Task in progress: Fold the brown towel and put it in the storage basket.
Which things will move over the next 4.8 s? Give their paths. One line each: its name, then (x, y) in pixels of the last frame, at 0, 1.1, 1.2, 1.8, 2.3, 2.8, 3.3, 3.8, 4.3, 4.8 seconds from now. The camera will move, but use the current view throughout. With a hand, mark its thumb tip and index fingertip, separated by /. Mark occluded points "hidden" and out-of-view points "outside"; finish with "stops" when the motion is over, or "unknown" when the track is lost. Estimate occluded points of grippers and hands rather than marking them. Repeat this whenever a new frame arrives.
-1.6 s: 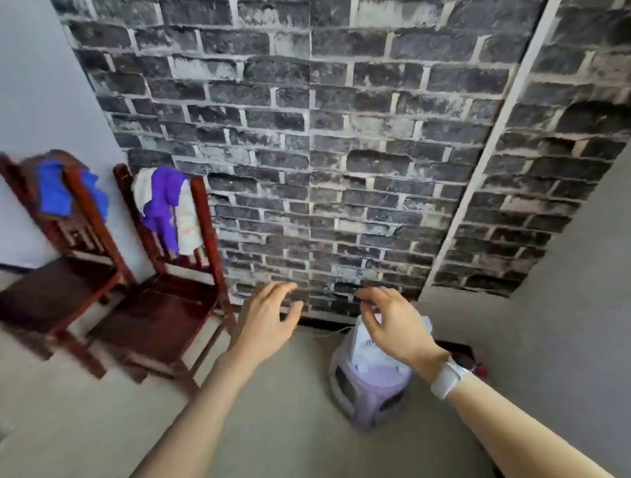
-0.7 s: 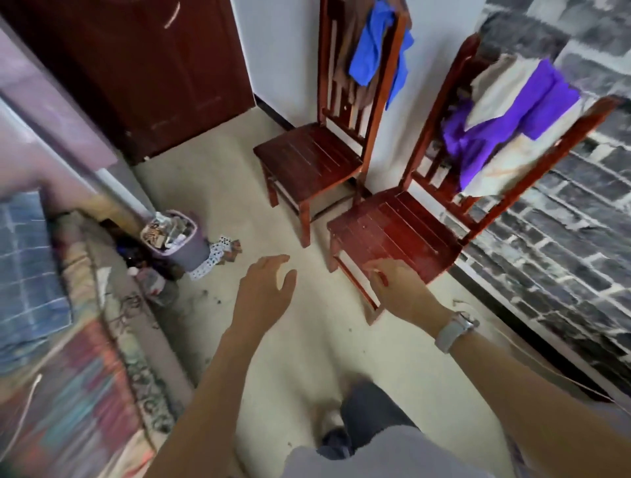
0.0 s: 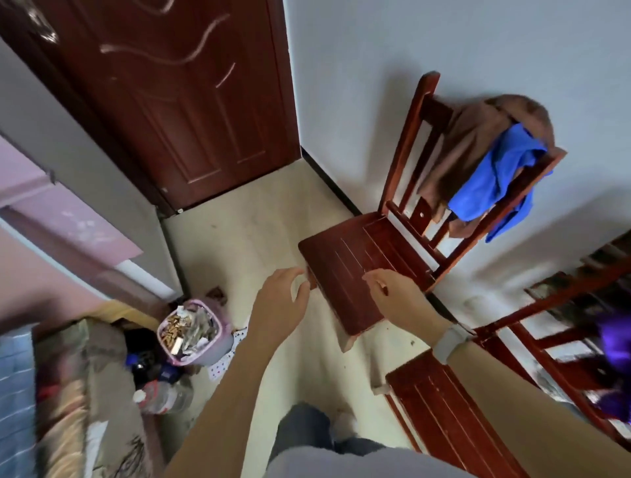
brown towel: (471, 146) (471, 146) (478, 146) (418, 133) (360, 180) (377, 181) (372, 209) (377, 218) (370, 244) (349, 257)
left hand: (305, 282)/(303, 268) (514, 114)/(526, 107) (519, 104)/(525, 106) (432, 99)/(427, 106) (353, 157)/(346, 154) (377, 139)/(385, 141) (377, 167)/(390, 160) (360, 168)/(357, 174) (353, 176)/(358, 176) (312, 213)/(325, 209)
right hand: (372, 280)/(361, 275) (493, 147)/(514, 131) (489, 150)/(512, 134) (490, 151)/(515, 137) (483, 155)/(513, 135) (386, 194)/(401, 180) (415, 192)/(397, 186) (424, 234)/(428, 231) (432, 276)/(437, 265) (386, 299)/(389, 291)

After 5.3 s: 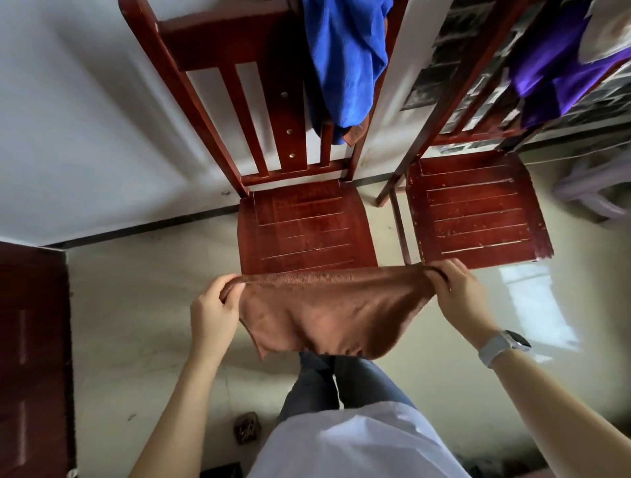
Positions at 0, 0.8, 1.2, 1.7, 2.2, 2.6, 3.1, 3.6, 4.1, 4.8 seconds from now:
brown towel: (330, 310) (314, 247) (313, 246) (312, 245) (314, 246) (312, 248) (311, 249) (316, 230) (320, 241) (330, 255)
left hand: (239, 285)/(239, 277) (257, 263)/(251, 263) (266, 290)/(257, 293) (267, 295)/(259, 297) (261, 313)/(260, 311) (269, 320)/(267, 318) (253, 313)/(253, 309) (227, 247)/(225, 233) (235, 247)/(233, 238) (241, 267)/(242, 261)
right hand: (429, 271)/(427, 269) (373, 248)/(368, 252) (374, 281)/(374, 283) (372, 282)/(373, 284) (388, 291)/(386, 290) (379, 304)/(374, 298) (390, 288)/(387, 284) (410, 221)/(400, 215) (425, 202)/(422, 198) (440, 214)/(433, 208)

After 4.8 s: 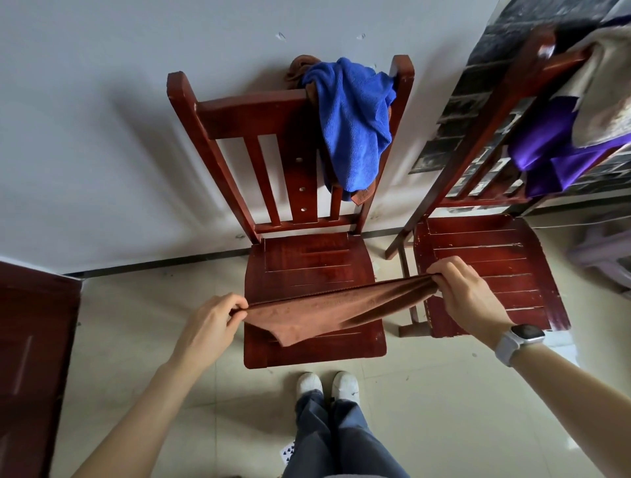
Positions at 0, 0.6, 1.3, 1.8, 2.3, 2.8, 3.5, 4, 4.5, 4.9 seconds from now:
brown towel: (330, 309) (332, 315) (329, 357) (316, 343) (314, 286) (314, 289) (312, 282) stops
left hand: (241, 316)/(242, 309) (231, 318)/(236, 314) (221, 356)/(232, 347) (225, 308)/(232, 304) (240, 241)/(243, 241) (255, 239)/(249, 235) (288, 326)/(277, 309) (294, 306)/(286, 288) (270, 338)/(263, 327) (276, 350)/(271, 345)
right hand: (439, 278)/(432, 272) (441, 308)/(433, 299) (435, 334)/(427, 338) (402, 299)/(400, 297) (374, 232)/(373, 233) (368, 236)/(374, 227) (355, 331)/(354, 311) (343, 293)/(341, 276) (369, 328)/(369, 320) (372, 337)/(373, 335)

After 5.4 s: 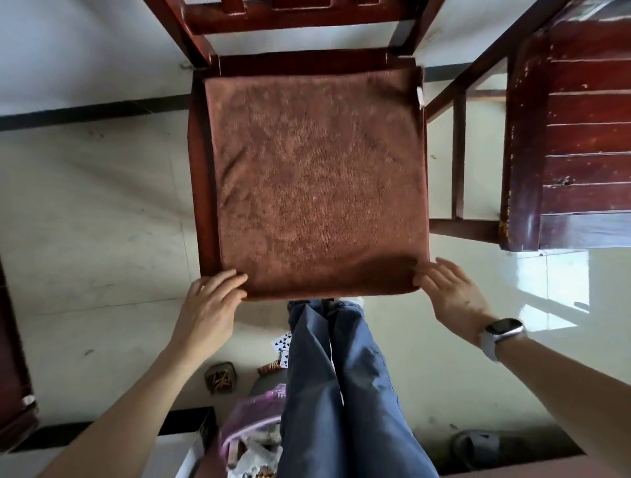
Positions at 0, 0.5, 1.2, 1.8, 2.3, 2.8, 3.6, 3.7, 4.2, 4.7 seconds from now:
brown towel: (320, 184) (324, 205) (323, 180) (321, 171) (322, 171) (322, 171) (322, 171) (322, 171) (322, 171) (318, 175)
left hand: (226, 300)/(239, 298) (217, 242)/(221, 235) (220, 123)/(223, 123) (216, 117)/(200, 109) (224, 209)/(222, 202) (221, 206)/(215, 208) (292, 221)/(273, 184) (292, 219)/(273, 182) (275, 162)/(249, 127) (305, 207)/(288, 170)
right hand: (438, 282)/(420, 281) (441, 226)/(433, 219) (428, 113)/(420, 109) (430, 110)/(438, 92) (347, 210)/(338, 183) (344, 209)/(338, 180) (376, 216)/(376, 185) (393, 213)/(395, 182) (408, 146)/(416, 114) (418, 179)/(420, 188)

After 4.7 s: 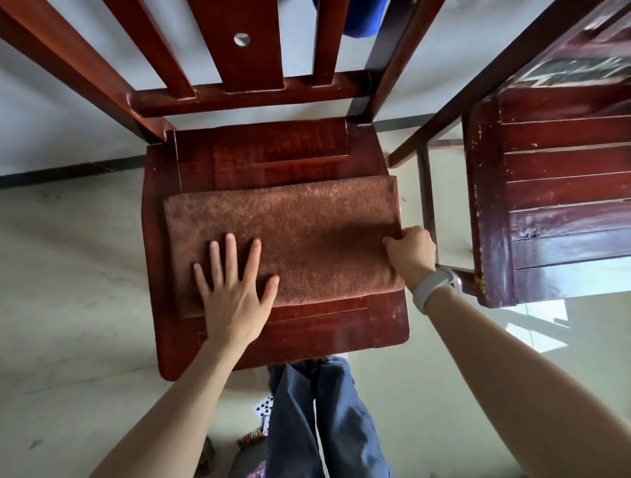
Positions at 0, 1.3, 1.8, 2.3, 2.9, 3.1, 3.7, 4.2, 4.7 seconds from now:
brown towel: (286, 244) (245, 253) (228, 253) (226, 252) (231, 250) (231, 250) (233, 252) (238, 253) (386, 350)
left hand: (274, 278)/(254, 241) (222, 271)/(225, 257) (186, 286)/(196, 289) (175, 305)/(186, 300) (228, 288)/(209, 256) (230, 288)/(204, 255) (175, 239)/(170, 243) (188, 240)/(181, 246) (323, 324)/(306, 301)
right hand: (389, 241)/(392, 251) (304, 222)/(310, 205) (210, 210)/(202, 198) (199, 191)/(204, 185) (239, 266)/(225, 235) (249, 273)/(232, 237) (277, 244)/(290, 232) (275, 249)/(285, 243) (451, 355)/(449, 325)

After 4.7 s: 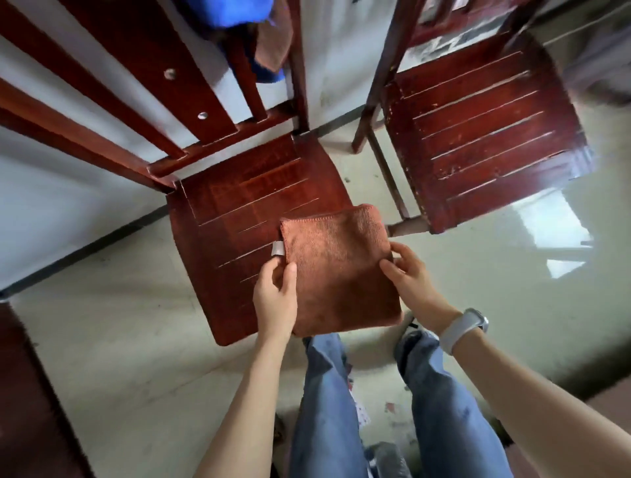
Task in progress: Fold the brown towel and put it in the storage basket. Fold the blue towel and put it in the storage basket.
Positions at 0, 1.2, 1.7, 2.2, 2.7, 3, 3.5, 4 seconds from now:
brown towel: (339, 270) outside outside outside outside outside stops
left hand: (292, 262)/(283, 255) outside outside outside outside outside outside outside
right hand: (380, 261)/(375, 244) outside outside outside outside outside outside outside

